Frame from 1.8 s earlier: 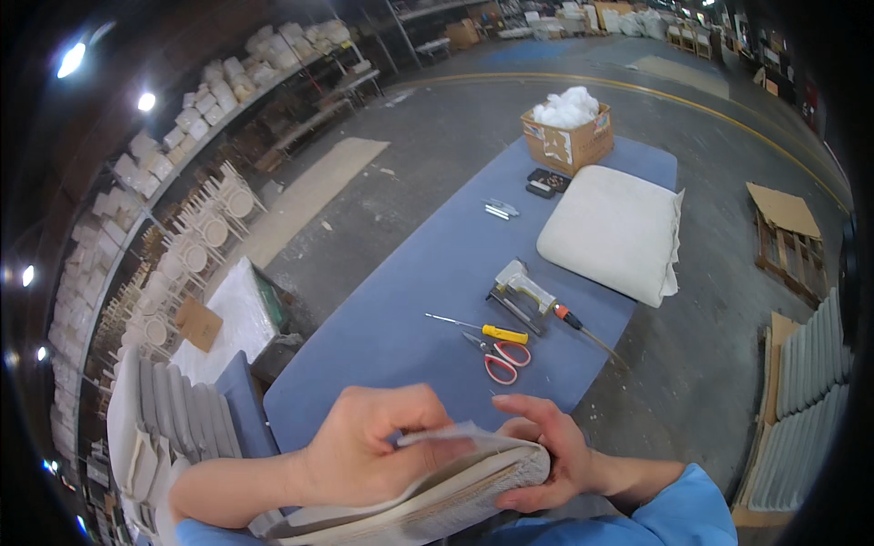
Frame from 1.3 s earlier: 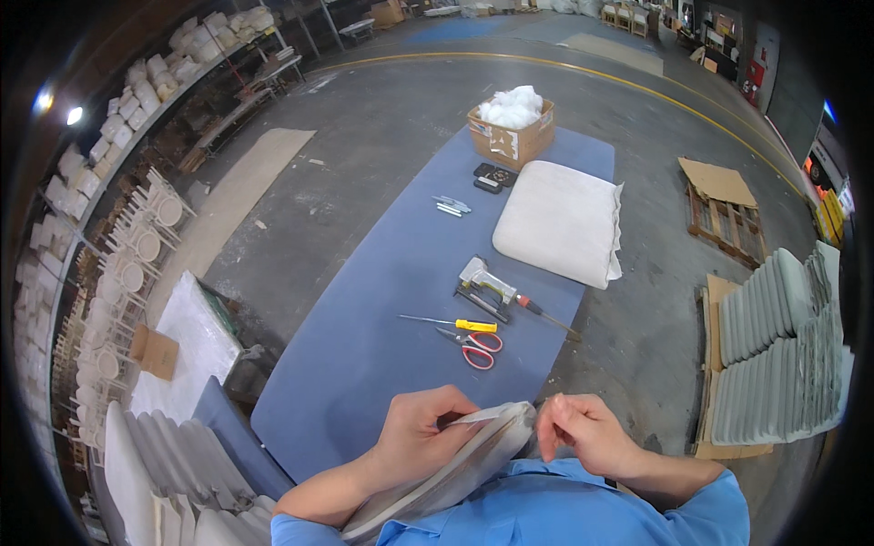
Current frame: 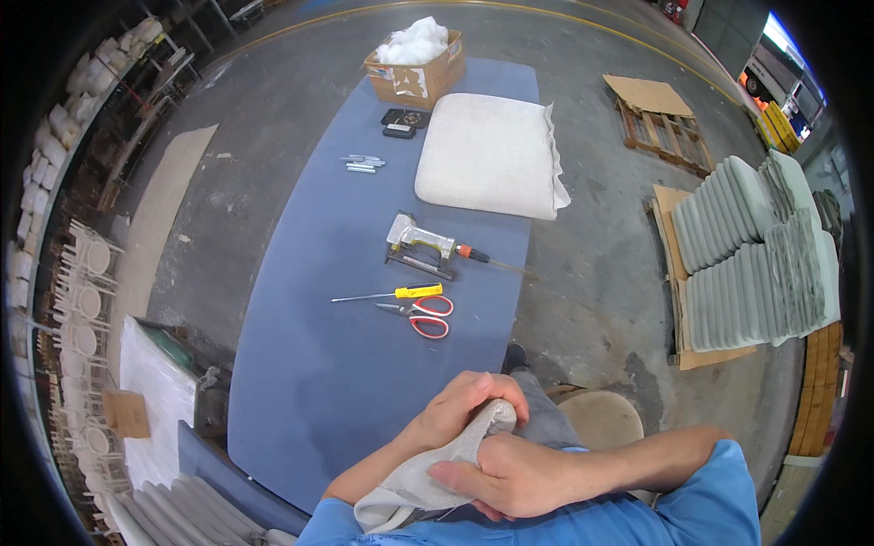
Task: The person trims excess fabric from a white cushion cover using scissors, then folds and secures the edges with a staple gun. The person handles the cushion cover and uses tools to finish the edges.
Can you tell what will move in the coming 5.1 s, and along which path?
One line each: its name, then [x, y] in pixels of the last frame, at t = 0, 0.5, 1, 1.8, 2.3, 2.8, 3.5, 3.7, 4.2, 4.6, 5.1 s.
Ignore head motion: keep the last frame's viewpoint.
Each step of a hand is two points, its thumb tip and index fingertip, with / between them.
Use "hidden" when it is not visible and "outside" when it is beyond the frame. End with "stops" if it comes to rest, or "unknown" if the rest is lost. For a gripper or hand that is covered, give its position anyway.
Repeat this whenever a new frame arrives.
light grey fabric-covered cushion: [430, 478] [418, 475] [407, 469] [442, 457] [447, 466] [444, 461] [436, 463] [431, 464] [424, 466] [429, 465] [424, 453]
left hand: [491, 379]/[520, 419] [475, 400]/[502, 401] [467, 400]/[488, 400] [487, 414]/[493, 420] [493, 419]/[495, 422] [477, 402]/[493, 403] [470, 419]/[483, 416] [468, 420]/[479, 419] [466, 424]/[468, 426] [464, 421]/[467, 420] [446, 393]/[456, 390]
right hand: [436, 472]/[488, 509] [410, 465]/[468, 510] [392, 442]/[432, 505] [439, 480]/[441, 490] [453, 502]/[428, 490] [461, 502]/[425, 473] [449, 493]/[429, 480] [451, 490]/[444, 490] [435, 500]/[411, 486] [453, 502]/[426, 470] [444, 495]/[408, 465]

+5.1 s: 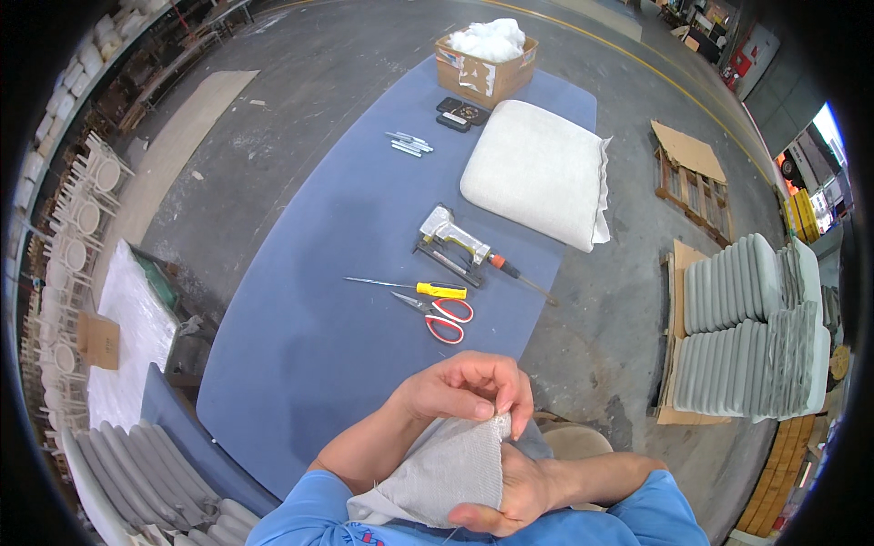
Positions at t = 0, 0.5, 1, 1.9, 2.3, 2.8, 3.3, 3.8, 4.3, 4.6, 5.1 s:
light grey fabric-covered cushion: [444, 472] [429, 465] [424, 466] [439, 475] [438, 474] [437, 478] [431, 480] [422, 475] [422, 476] [423, 473] [438, 481]
left hand: [484, 414]/[492, 412] [486, 405]/[489, 421] [496, 409]/[492, 424] [483, 418]/[489, 423] [478, 431]/[487, 422] [480, 440]/[488, 434] [479, 446]/[490, 433] [478, 436]/[497, 423] [463, 437]/[486, 423] [477, 428]/[497, 410] [502, 428]/[514, 411]
right hand: [453, 517]/[420, 480] [427, 499]/[405, 485] [417, 495]/[437, 510] [448, 515]/[413, 481] [447, 513]/[413, 480] [448, 513]/[416, 476] [442, 525]/[403, 500] [440, 519]/[405, 489] [452, 510]/[428, 483] [468, 478]/[463, 476] [482, 463]/[503, 478]

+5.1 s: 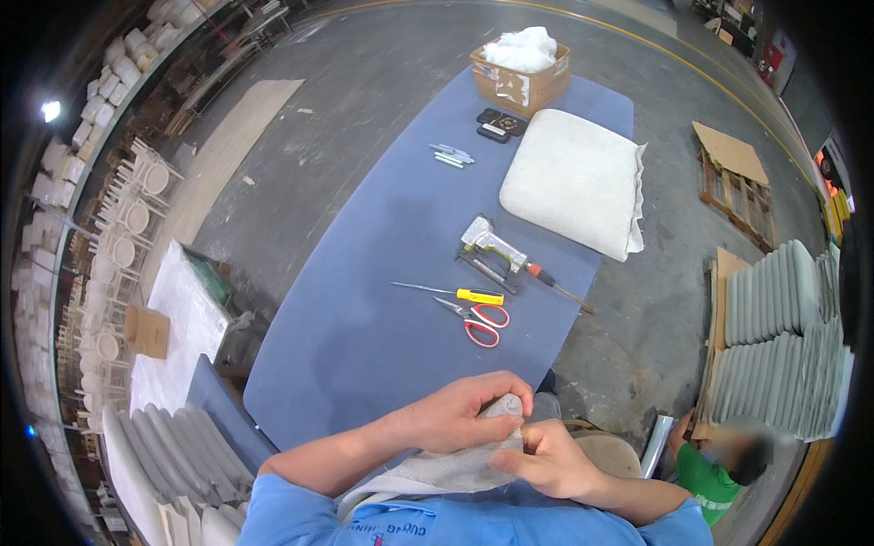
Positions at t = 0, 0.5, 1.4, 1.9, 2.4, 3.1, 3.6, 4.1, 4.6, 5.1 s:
light grey fabric-covered cushion: [451, 468] [464, 480] [471, 483] [472, 486] [444, 482] [481, 446] [443, 457] [448, 459] [442, 469] [428, 474]
left hand: [513, 425]/[527, 411] [520, 442]/[530, 432] [528, 432]/[535, 448] [531, 455]/[545, 447] [497, 422]/[503, 412] [510, 493]/[483, 388] [424, 429]/[431, 410] [447, 392]/[452, 382] [441, 419]/[460, 404] [436, 417]/[447, 406]
right hand: [492, 455]/[512, 473] [509, 470]/[520, 489] [502, 498]/[511, 502] [511, 483]/[519, 485] [472, 454]/[476, 451] [498, 449]/[498, 451] [502, 389]/[488, 385] [489, 401]/[477, 398] [475, 408]/[479, 400] [474, 407]/[465, 398]

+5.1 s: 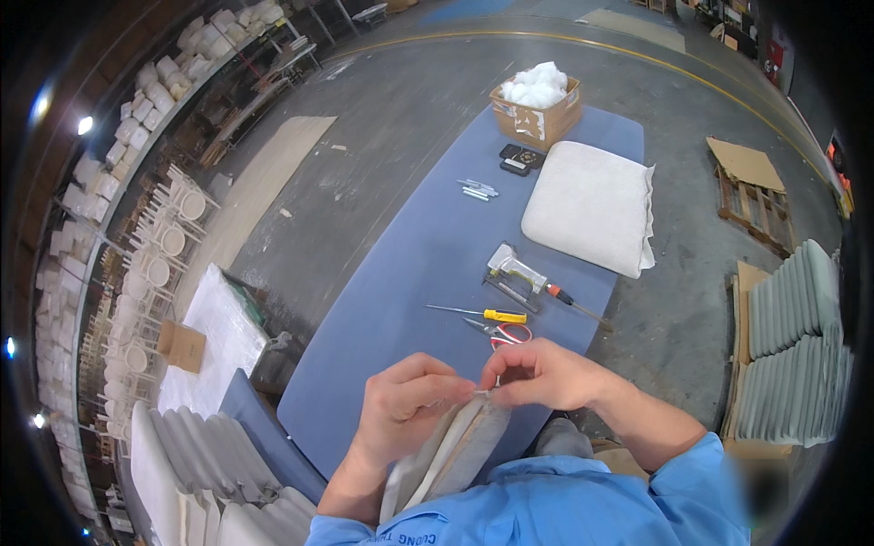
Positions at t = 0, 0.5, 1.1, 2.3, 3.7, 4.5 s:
light grey fabric-covered cushion: [451, 450] [451, 444] [470, 400] [454, 441] [422, 423] [425, 421]
left hand: [459, 398]/[469, 385] [458, 395]/[466, 382] [475, 440]/[487, 424] [504, 379]/[530, 401] [469, 382]/[480, 383] [464, 384]/[476, 392]
right hand: [492, 393]/[485, 387] [485, 392]/[486, 385] [511, 378]/[508, 383] [464, 422]/[480, 466] [419, 400]/[436, 440] [416, 417]/[430, 448]

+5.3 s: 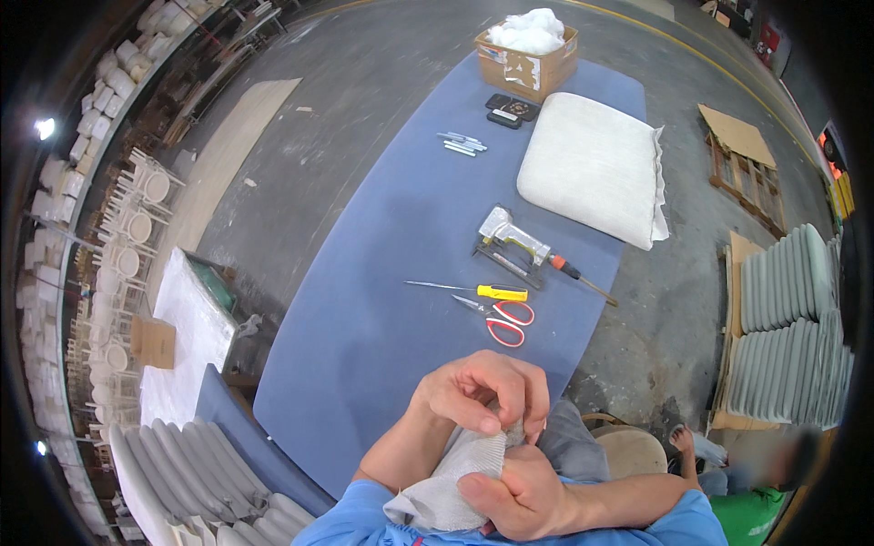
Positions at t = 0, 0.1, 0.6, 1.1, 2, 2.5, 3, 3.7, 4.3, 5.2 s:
light grey fabric-covered cushion: [451, 480] [453, 480] [460, 486] [455, 485] [466, 490] [471, 488] [473, 490] [486, 495] [490, 491] [506, 460]
left hand: [486, 433]/[496, 432] [492, 434]/[497, 433] [498, 443]/[494, 435] [479, 443]/[482, 440] [508, 456]/[506, 453] [516, 452]/[534, 438] [528, 442]/[549, 421] [546, 439]/[558, 422] [524, 464]/[542, 450] [524, 465]/[548, 447]
right hand: [459, 480]/[464, 503] [469, 487]/[459, 496] [483, 505]/[447, 496] [475, 510]/[435, 501] [484, 516]/[443, 500] [491, 511]/[461, 494] [514, 479]/[507, 473] [529, 463]/[537, 489] [520, 499]/[532, 508] [523, 494]/[541, 494]

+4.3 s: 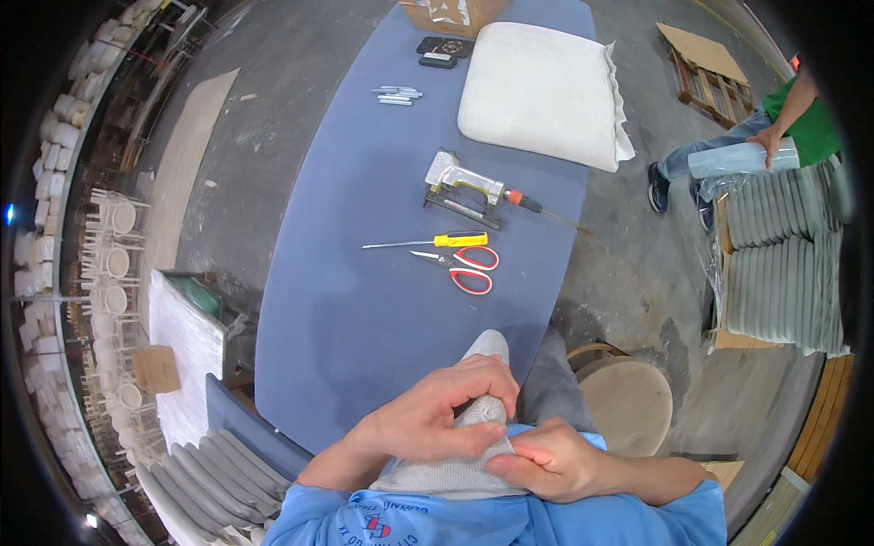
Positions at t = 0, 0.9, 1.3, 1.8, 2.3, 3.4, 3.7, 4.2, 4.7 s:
light grey fabric-covered cushion: [457, 464] [469, 430] [473, 433] [469, 448] [421, 435] [385, 449] [408, 468] [463, 408] [468, 403]
silver pneumatic staple gun: [466, 186] [466, 186] [466, 186] [466, 186] [466, 186] [536, 188] [580, 376] [585, 432] [582, 446]
left hand: [488, 432]/[505, 416] [486, 435]/[508, 413] [503, 428]/[515, 409] [511, 403]/[509, 351] [462, 376]/[446, 335] [463, 361]/[439, 345] [480, 372]/[451, 362] [506, 393]/[479, 375] [507, 399]/[483, 381]
right hand: [489, 471]/[509, 474] [491, 464]/[518, 458] [491, 454]/[500, 447] [492, 424]/[500, 420] [462, 408]/[458, 404] [519, 215]/[511, 177] [557, 431]/[538, 334] [560, 472]/[554, 391] [556, 482]/[559, 404]

